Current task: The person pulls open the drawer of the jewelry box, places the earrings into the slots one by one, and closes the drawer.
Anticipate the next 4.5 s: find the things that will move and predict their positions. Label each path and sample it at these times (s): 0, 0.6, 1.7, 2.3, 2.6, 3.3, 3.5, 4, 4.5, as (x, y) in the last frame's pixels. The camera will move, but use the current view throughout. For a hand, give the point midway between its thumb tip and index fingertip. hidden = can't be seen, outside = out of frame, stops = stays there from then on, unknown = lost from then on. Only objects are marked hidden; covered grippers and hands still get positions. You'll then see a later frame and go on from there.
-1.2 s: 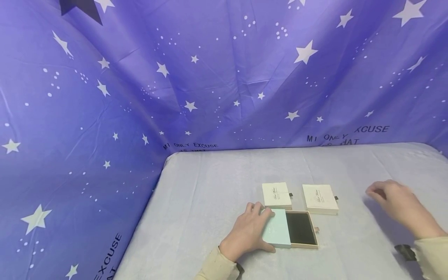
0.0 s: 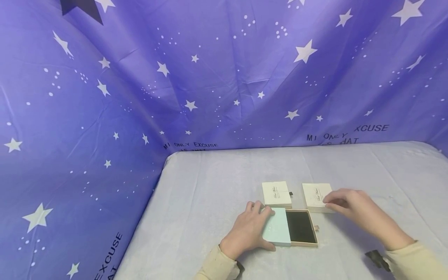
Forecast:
right hand: (334, 208) (319, 215) (306, 228) (303, 230) (304, 231) (316, 214) (326, 210) (347, 201) (364, 196)

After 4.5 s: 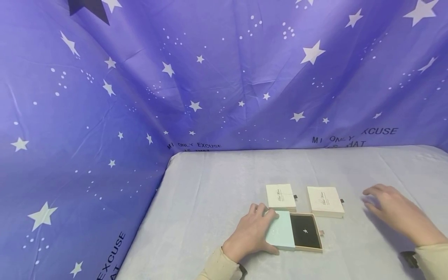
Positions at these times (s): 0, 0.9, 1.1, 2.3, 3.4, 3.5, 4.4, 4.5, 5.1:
right hand: (371, 201) (389, 202) (396, 204) unknown

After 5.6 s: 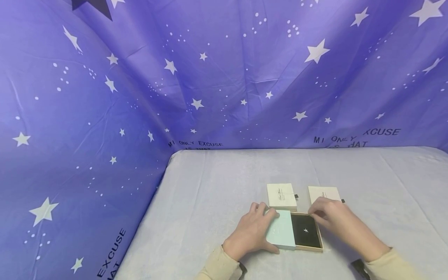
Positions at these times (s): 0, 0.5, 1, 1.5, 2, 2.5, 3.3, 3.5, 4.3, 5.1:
right hand: (317, 217) (305, 226) (299, 230) (299, 232) (300, 230) (302, 227) (318, 221) (322, 224) (329, 234) (318, 234)

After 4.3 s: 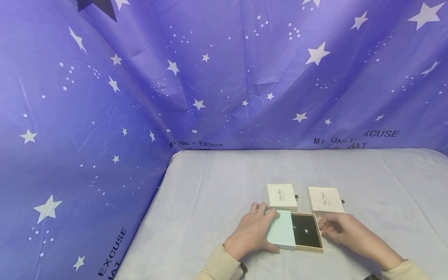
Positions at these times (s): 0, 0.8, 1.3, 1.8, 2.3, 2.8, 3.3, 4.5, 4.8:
mint green drawer jewelry box: (290, 230) (287, 230) (283, 229) (282, 230) (280, 230) (280, 229) (281, 229) (278, 227) (270, 222)
left hand: (285, 236) (285, 236) (285, 235) (285, 236) (286, 236) (286, 235) (286, 236) (284, 234) (276, 229)
right hand: (329, 234) (318, 234) (310, 234) (305, 234) (301, 235) (300, 232) (296, 225) (293, 229) (285, 225)

